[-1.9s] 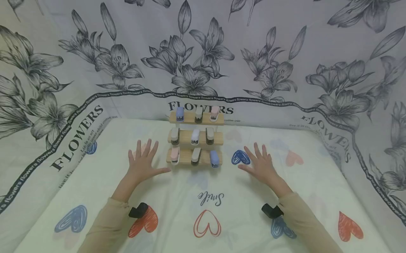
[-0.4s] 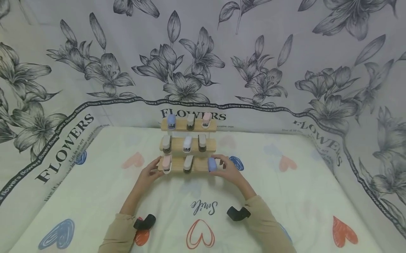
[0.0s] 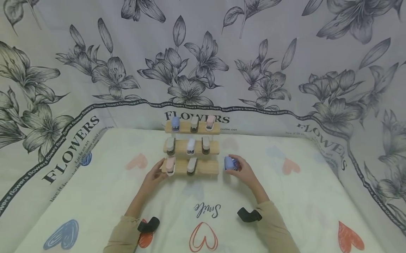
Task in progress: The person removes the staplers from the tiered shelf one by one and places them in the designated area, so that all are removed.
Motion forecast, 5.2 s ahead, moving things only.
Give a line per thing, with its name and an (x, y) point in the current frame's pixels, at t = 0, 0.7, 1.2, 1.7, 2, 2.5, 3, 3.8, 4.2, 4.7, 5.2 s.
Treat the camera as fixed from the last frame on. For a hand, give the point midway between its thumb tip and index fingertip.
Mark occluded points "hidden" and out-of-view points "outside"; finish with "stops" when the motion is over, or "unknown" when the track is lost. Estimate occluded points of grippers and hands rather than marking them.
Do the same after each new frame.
gray mini stapler: (192, 166) (192, 166) (192, 166) (192, 166) (192, 166) (192, 166) (192, 166) (193, 166) (197, 169) (210, 173) (238, 168)
right hand: (223, 163) (228, 164) (228, 165) (230, 160) (221, 162) (200, 170) (190, 164) (188, 165) (192, 170) (206, 172) (234, 167)

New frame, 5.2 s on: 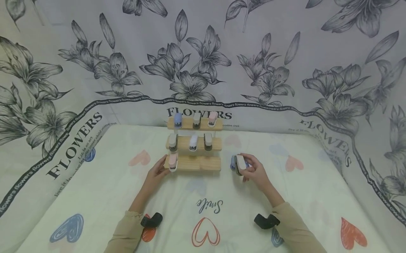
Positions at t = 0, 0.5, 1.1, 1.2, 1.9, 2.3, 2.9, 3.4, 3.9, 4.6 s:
gray mini stapler: (240, 164) (251, 161) (253, 162) stops
right hand: (236, 163) (248, 159) (250, 160) (250, 160) (250, 162) (247, 158) (203, 167) (179, 163) (168, 158) (168, 159)

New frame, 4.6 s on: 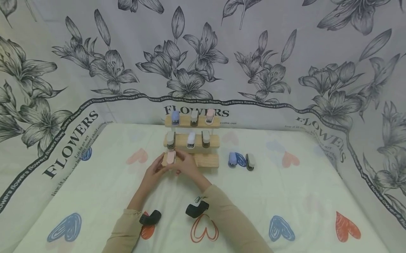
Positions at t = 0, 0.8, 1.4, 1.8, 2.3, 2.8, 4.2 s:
pink mini stapler: (171, 157) (181, 167) (199, 169) (215, 165) (230, 159) (253, 156) (268, 159)
right hand: (166, 157) (174, 167) (193, 169) (209, 165) (224, 159) (247, 156) (265, 158)

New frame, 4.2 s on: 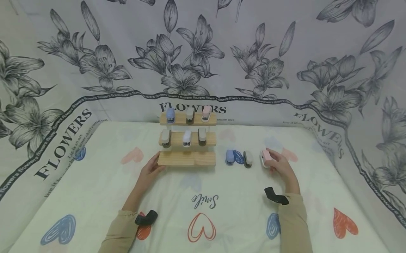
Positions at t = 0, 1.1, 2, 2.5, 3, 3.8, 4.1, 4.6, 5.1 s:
gray mini stapler: (202, 136) (202, 136) (202, 136) (202, 136) (202, 136) (203, 139) (203, 140) (208, 145) (217, 158)
right hand: (263, 156) (261, 154) (223, 146) (207, 139) (201, 132) (198, 138) (199, 138) (204, 144) (212, 158)

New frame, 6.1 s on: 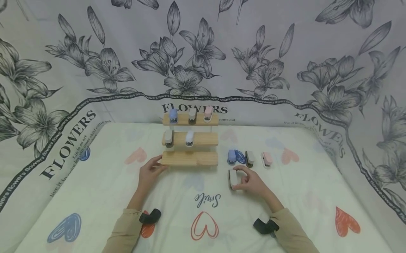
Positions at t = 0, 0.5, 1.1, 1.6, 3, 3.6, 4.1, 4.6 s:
white mini stapler: (189, 138) (189, 138) (189, 138) (189, 138) (189, 139) (209, 148) (234, 161) (253, 178)
right hand: (229, 179) (230, 179) (231, 172) (222, 155) (184, 136) (204, 146) (232, 161) (249, 177)

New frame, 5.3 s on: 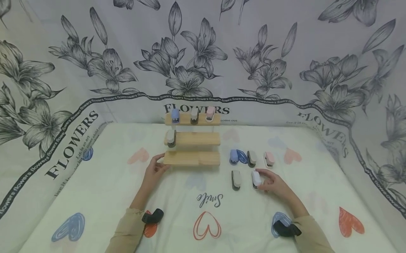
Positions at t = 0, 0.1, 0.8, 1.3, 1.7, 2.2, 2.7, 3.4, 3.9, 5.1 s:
gray mini stapler: (171, 138) (171, 138) (171, 138) (171, 138) (171, 138) (171, 138) (171, 136) (173, 141) (211, 145) (271, 173)
right hand: (253, 180) (254, 179) (255, 166) (226, 154) (197, 147) (178, 142) (163, 136) (167, 140) (205, 143) (268, 172)

